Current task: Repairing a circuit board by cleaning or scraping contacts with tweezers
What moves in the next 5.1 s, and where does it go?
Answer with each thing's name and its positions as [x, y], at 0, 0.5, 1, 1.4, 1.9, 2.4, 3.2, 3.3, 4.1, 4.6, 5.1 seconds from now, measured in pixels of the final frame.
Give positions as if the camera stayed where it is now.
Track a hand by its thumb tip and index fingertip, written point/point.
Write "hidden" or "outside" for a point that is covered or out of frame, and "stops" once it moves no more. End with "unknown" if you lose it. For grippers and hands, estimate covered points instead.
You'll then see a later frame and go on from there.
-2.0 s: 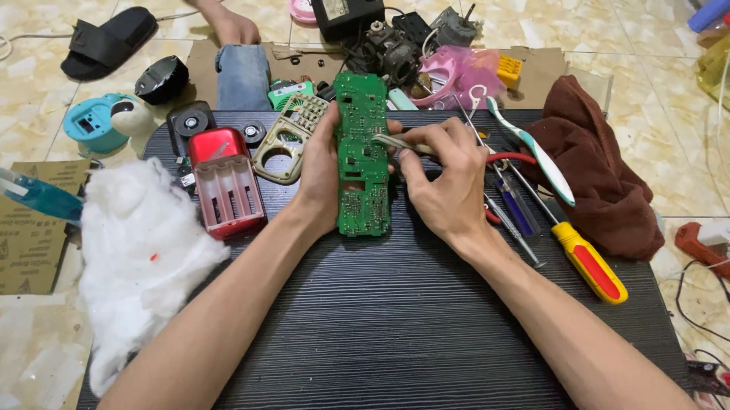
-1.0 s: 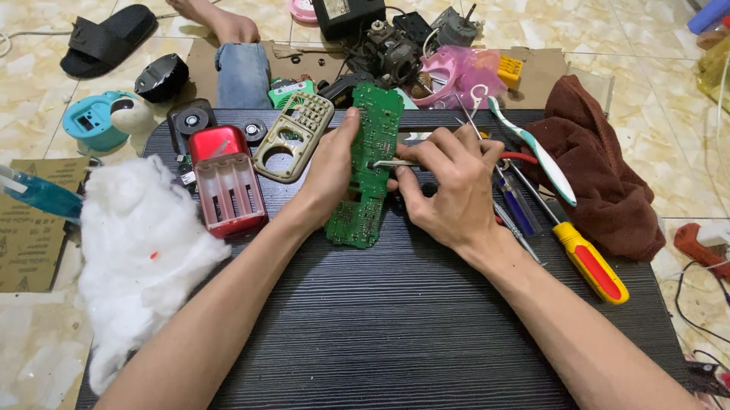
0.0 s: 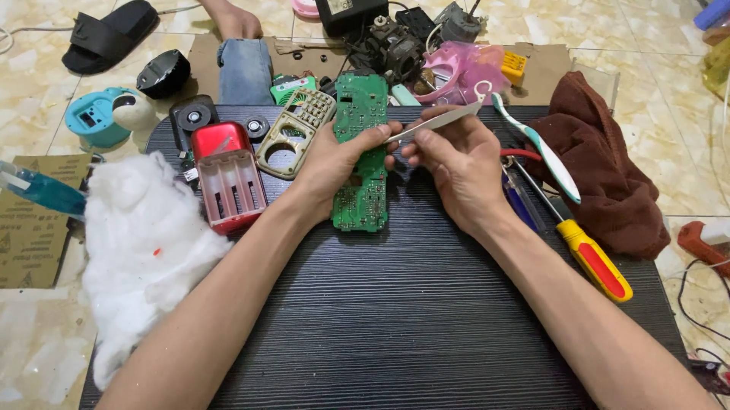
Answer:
green circuit board: [362, 154] [366, 151] [366, 159] [367, 163] [373, 160] [372, 160] [370, 163] [370, 163] [377, 158] [376, 171] [377, 167]
curved metal tweezers: [431, 123] [429, 126] [428, 132] [429, 133] [431, 138] [431, 135] [430, 135] [432, 136] [441, 131] stops
left hand: [401, 124]/[382, 124] [343, 98]/[392, 120] [348, 100]/[382, 124] [354, 102]/[389, 130] [358, 104]/[389, 127] [373, 105]/[366, 98] [371, 113]/[395, 112] [366, 109]/[398, 119] [375, 119]/[377, 104] [390, 115]/[371, 114] [382, 114]/[370, 119]
right hand: [421, 132]/[431, 111] [417, 119]/[425, 116] [409, 124]/[419, 125] [418, 118]/[421, 128] [418, 130]/[428, 133] [411, 129]/[423, 133] [414, 125]/[418, 140] [414, 126]/[417, 141] [425, 118]/[424, 130] [416, 125]/[415, 143] [424, 120]/[417, 144]

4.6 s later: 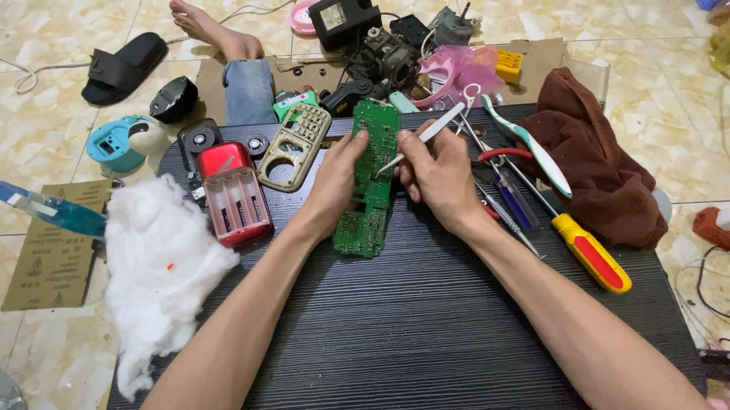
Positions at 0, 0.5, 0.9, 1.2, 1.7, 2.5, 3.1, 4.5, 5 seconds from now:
green circuit board: [370, 179] [369, 175] [368, 175] [366, 174] [365, 171] stops
left hand: [376, 125]/[362, 124] [367, 125]/[361, 129] [366, 123]/[355, 129] [368, 125]/[358, 129] [351, 122]/[375, 128] [337, 104]/[391, 124] [340, 110]/[393, 131] [359, 112]/[361, 127] [355, 109]/[366, 124]
right hand: [404, 132]/[404, 150] [410, 127]/[406, 150] [406, 131]/[401, 152] [403, 129]/[401, 152] [405, 133]/[407, 140] [408, 119]/[402, 133] [404, 119]/[401, 142] [403, 120]/[397, 146] [390, 145]/[394, 144]

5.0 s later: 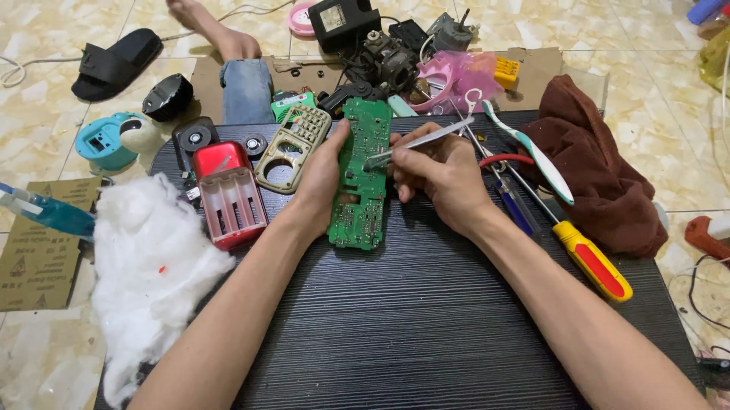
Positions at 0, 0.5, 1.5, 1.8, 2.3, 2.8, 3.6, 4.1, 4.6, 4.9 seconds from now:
curved metal tweezers: [421, 141] [420, 139] [420, 144] [419, 142] [424, 140] [417, 159] [414, 156] [415, 153] [418, 157] [418, 158]
left hand: [359, 113]/[368, 128] [352, 119]/[364, 135] [345, 118]/[387, 138] [350, 117]/[390, 139] [351, 111]/[385, 132] [345, 106]/[374, 127] [346, 106]/[367, 128] [346, 107]/[370, 129] [355, 114]/[373, 138] [350, 112]/[372, 138]
right hand: [393, 150]/[397, 148] [394, 151]/[395, 145] [401, 150]/[411, 138] [400, 144]/[410, 136] [407, 139]/[417, 133] [382, 171]/[404, 155] [385, 170]/[402, 156] [386, 165]/[405, 152] [383, 174]/[406, 161] [380, 179]/[403, 163]

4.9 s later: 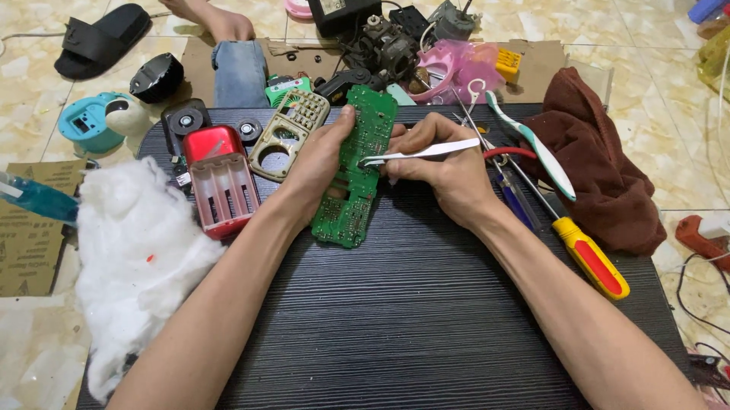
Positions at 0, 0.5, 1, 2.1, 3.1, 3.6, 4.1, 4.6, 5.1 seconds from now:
left hand: [351, 103]/[372, 130] [351, 108]/[384, 136] [348, 91]/[372, 126] [359, 107]/[364, 129] [360, 104]/[377, 125] [364, 108]/[382, 130] [356, 111]/[386, 133] [350, 94]/[388, 127] [338, 91]/[388, 117]
right hand: [380, 173]/[404, 157] [377, 175]/[403, 157] [380, 173]/[403, 156] [381, 176]/[396, 161] [387, 171]/[400, 156] [391, 169]/[408, 150] [386, 166]/[407, 150] stops

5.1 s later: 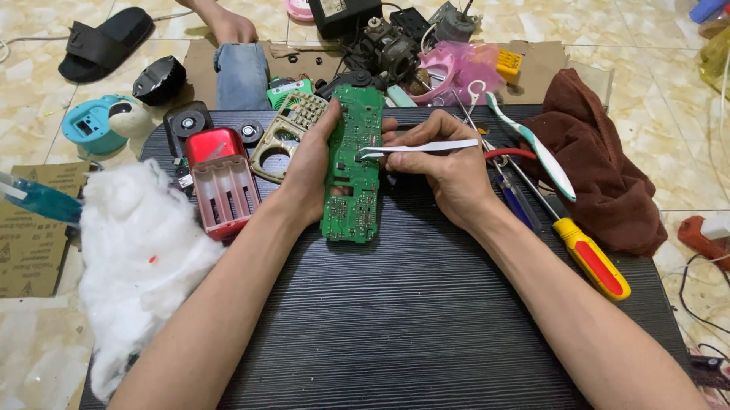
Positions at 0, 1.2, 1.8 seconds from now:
green circuit board: [354, 163] [345, 155] [340, 152]
curved metal tweezers: [419, 147] [405, 147] [391, 163]
left hand: [336, 90]/[386, 116] [296, 101]/[353, 98] [288, 99]/[346, 94]
right hand: [386, 161]/[410, 146] [404, 140]/[393, 131] [384, 170]/[386, 155]

